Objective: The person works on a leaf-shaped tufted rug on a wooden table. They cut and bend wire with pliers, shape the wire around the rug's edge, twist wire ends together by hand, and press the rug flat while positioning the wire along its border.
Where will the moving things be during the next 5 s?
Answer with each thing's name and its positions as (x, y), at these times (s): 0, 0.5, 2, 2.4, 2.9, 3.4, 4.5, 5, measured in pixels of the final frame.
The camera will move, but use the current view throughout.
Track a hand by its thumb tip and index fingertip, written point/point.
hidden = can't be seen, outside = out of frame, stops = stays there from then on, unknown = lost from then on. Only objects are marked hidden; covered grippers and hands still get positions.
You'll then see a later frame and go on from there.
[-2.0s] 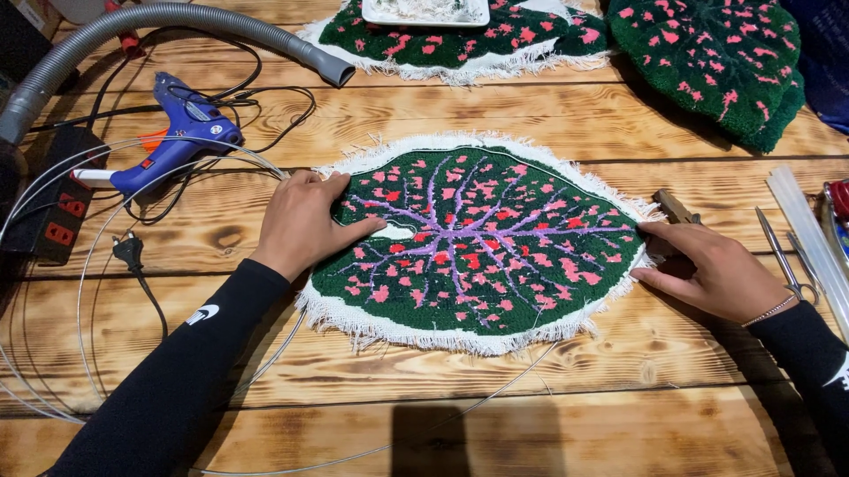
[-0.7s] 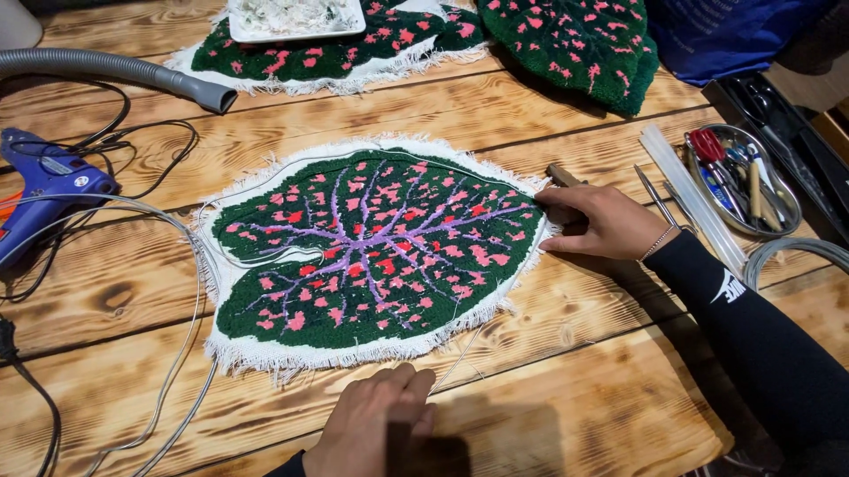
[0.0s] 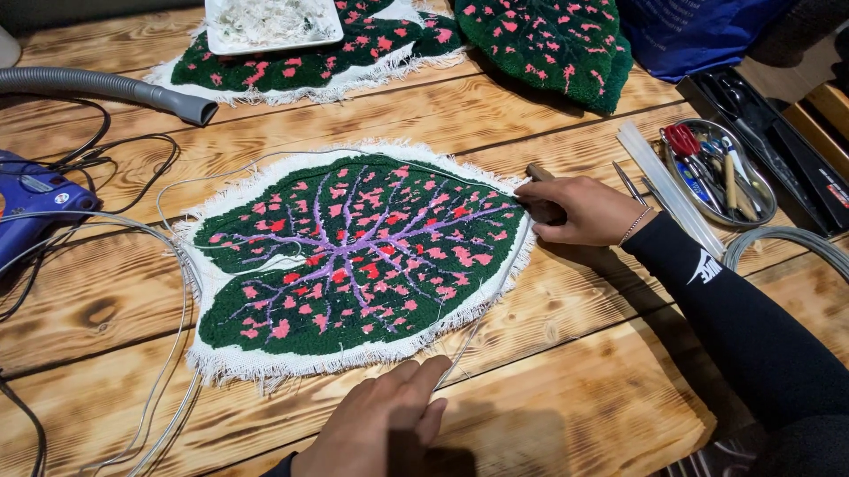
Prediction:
red-handled pliers: (544, 183) (544, 183) (544, 183) (544, 183) (588, 213) (593, 192) (560, 195) (554, 190)
long bent metal wire: (391, 151) (394, 161) stops
left hand: (430, 414)/(442, 383) (470, 345)/(454, 321) (499, 226)/(495, 184) (500, 226)/(495, 186) (502, 226)/(495, 185) (513, 236)/(495, 183) (514, 235)/(497, 183) (506, 230)/(496, 181)
right hand: (538, 228)/(520, 193) (530, 228)/(514, 200) (532, 223)/(532, 209) (525, 222)/(529, 208) (534, 219)/(526, 191) (599, 214)/(617, 191) (573, 203)/(561, 172) (570, 192)/(550, 164)

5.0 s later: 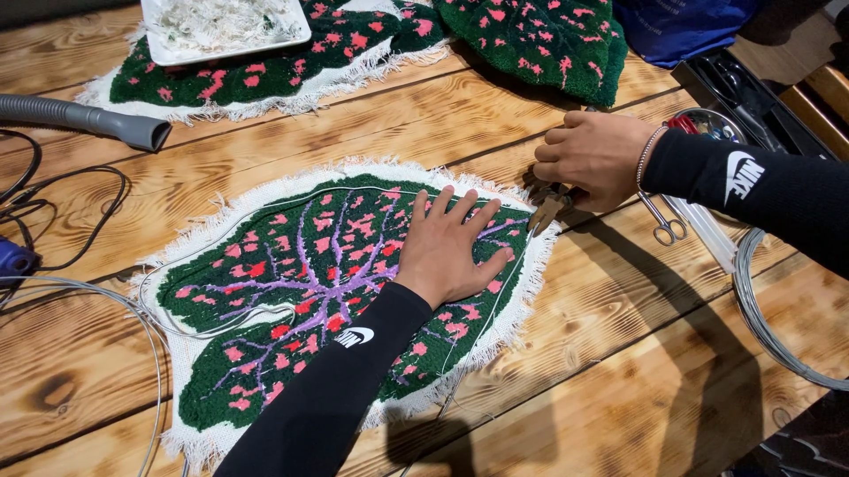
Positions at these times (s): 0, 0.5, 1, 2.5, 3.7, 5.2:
red-handled pliers: (554, 203) (552, 200) (551, 202) (556, 203) (556, 204) (587, 232)
left hand: (508, 254)/(492, 198) (504, 255)/(492, 200) (504, 255)/(493, 196) (514, 258)/(493, 199) (513, 256)/(495, 200) (529, 239)/(511, 204)
right hand: (574, 207)/(551, 176) (569, 201)/(558, 164) (576, 204)/(570, 171) (580, 203)/(576, 174) (583, 206)/(588, 185) (609, 232)/(608, 225)

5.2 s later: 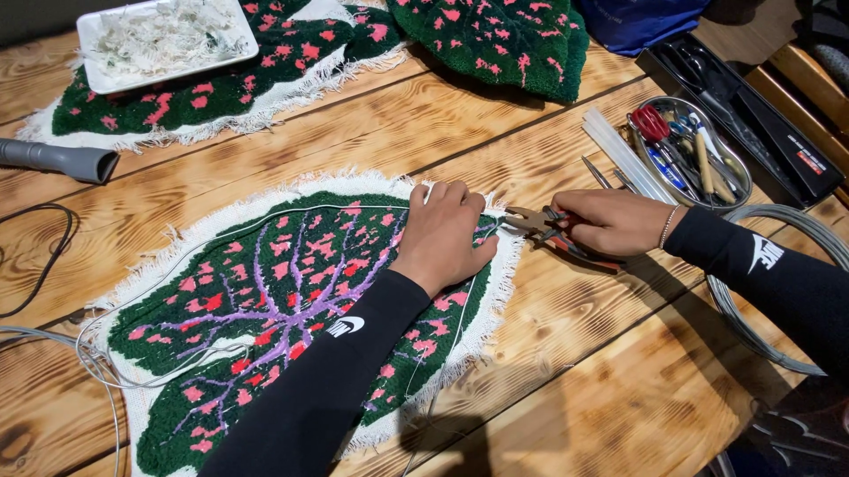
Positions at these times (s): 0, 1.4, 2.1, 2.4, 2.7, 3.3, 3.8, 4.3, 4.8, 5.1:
red-handled pliers: (554, 232) (559, 222) (570, 218) (570, 218) (561, 230) (564, 227) (560, 213) (551, 218) stops
long bent metal wire: (349, 207) (351, 238) (366, 261) (362, 259) (339, 264) (342, 204) (351, 206) (350, 219) (353, 216) (335, 217)
left hand: (494, 244)/(475, 210) (507, 257)/(496, 230) (517, 254)/(506, 246) (518, 250)/(501, 244) (482, 233)/(484, 223) (475, 226)/(480, 219) (475, 219)/(472, 215) (476, 221)/(473, 216) (482, 228)/(480, 222) (475, 232)/(474, 220)
right hand: (575, 231)/(574, 224) (506, 243)/(503, 251) (515, 235)/(524, 256) (519, 234)/(519, 255) (523, 229)/(503, 247) (512, 229)/(493, 246) (507, 239)/(506, 225) (505, 239)/(502, 224) (510, 242)/(504, 229) (508, 245)/(502, 230)

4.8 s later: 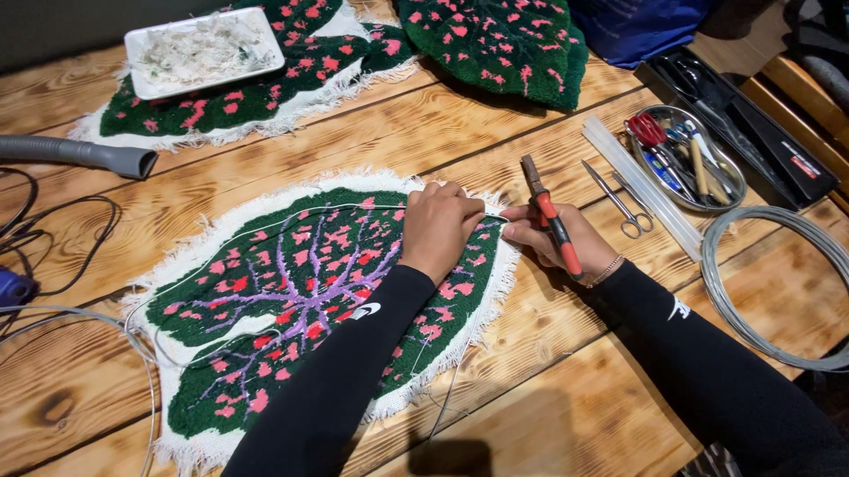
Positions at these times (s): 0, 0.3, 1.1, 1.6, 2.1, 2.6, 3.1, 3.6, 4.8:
red-handled pliers: (548, 211) (551, 212) (553, 214) (563, 211) (549, 215) (544, 213) (544, 215) (539, 213) (528, 218)
long bent metal wire: (363, 207) (347, 207) (339, 209) (340, 206) (338, 204) (335, 201) (340, 203) (340, 202) (326, 203)
left hand: (483, 218)/(482, 213) (476, 221)/(476, 210) (264, 305)/(205, 246) (191, 278)/(199, 260) (163, 279)/(171, 263) (156, 277)/(174, 262) (217, 345)/(186, 278) (218, 343)/(187, 277) (176, 313)/(170, 271)

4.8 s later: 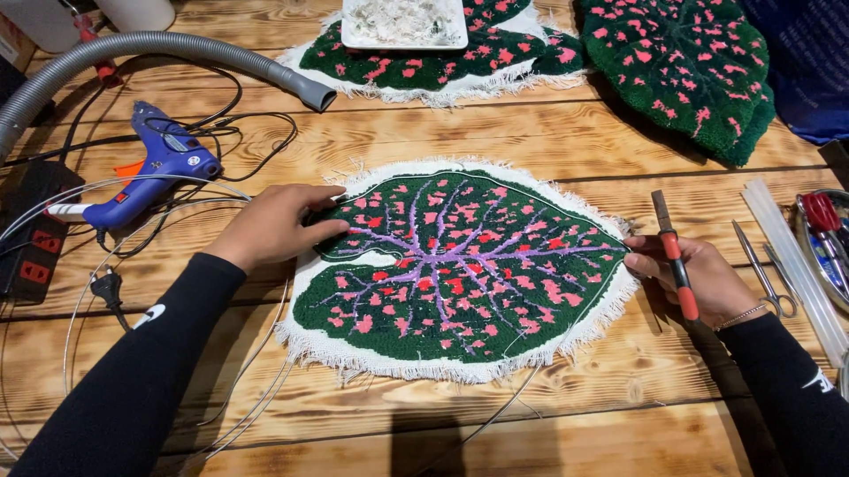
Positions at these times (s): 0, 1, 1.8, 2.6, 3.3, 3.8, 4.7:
red-handled pliers: (673, 252) (668, 247) (678, 244) (700, 228) (702, 283) (702, 297) (725, 291)
long bent metal wire: (484, 176) (495, 176) (500, 177) (578, 189) (680, 207) (701, 207) (708, 217)
left hand: (343, 227)/(344, 193) (407, 255)/(357, 194) (409, 254)/(359, 193) (590, 213)/(599, 177) (676, 195)/(675, 191) (683, 200)/(684, 198) (695, 208)/(702, 204)
right hand: (633, 263)/(625, 252) (635, 253)/(625, 243) (646, 249)/(633, 242) (655, 223)/(632, 223) (661, 292)/(658, 300) (692, 300)/(679, 299) (773, 335)/(691, 315)

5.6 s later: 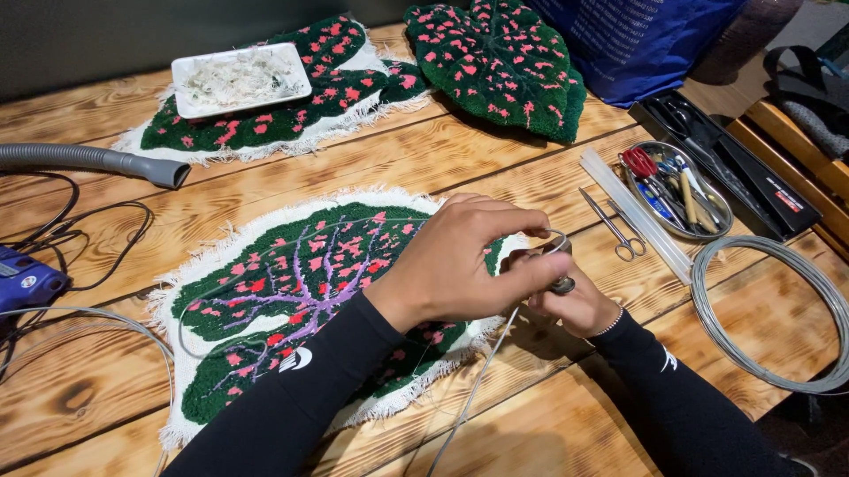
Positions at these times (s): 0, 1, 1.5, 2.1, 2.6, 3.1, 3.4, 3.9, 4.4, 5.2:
red-handled pliers: (558, 268) (554, 273) (537, 275) (511, 258) (516, 258) (524, 258) (527, 255) (530, 264) (564, 250) (543, 232)
long bent metal wire: (557, 236) (559, 247) (556, 239) (450, 220) (494, 218) (523, 221) (522, 221) (518, 229) (372, 238) (383, 239)
left hand: (551, 248)/(547, 233) (552, 265)/(534, 248) (540, 236)/(542, 233) (400, 70)/(431, 77) (477, 212)/(479, 207) (505, 222)/(515, 216) (501, 223)/(515, 214) (504, 233)/(515, 225) (489, 236)/(502, 235) (228, 311)/(243, 304)
right hand: (533, 301)/(517, 284) (528, 295)/(518, 268) (521, 302)/(506, 286) (503, 291)/(512, 285) (511, 293)/(518, 289) (519, 293)/(510, 276) (519, 291)/(521, 281) (533, 307)/(534, 292) (542, 253)/(531, 254) (519, 237)/(517, 243)

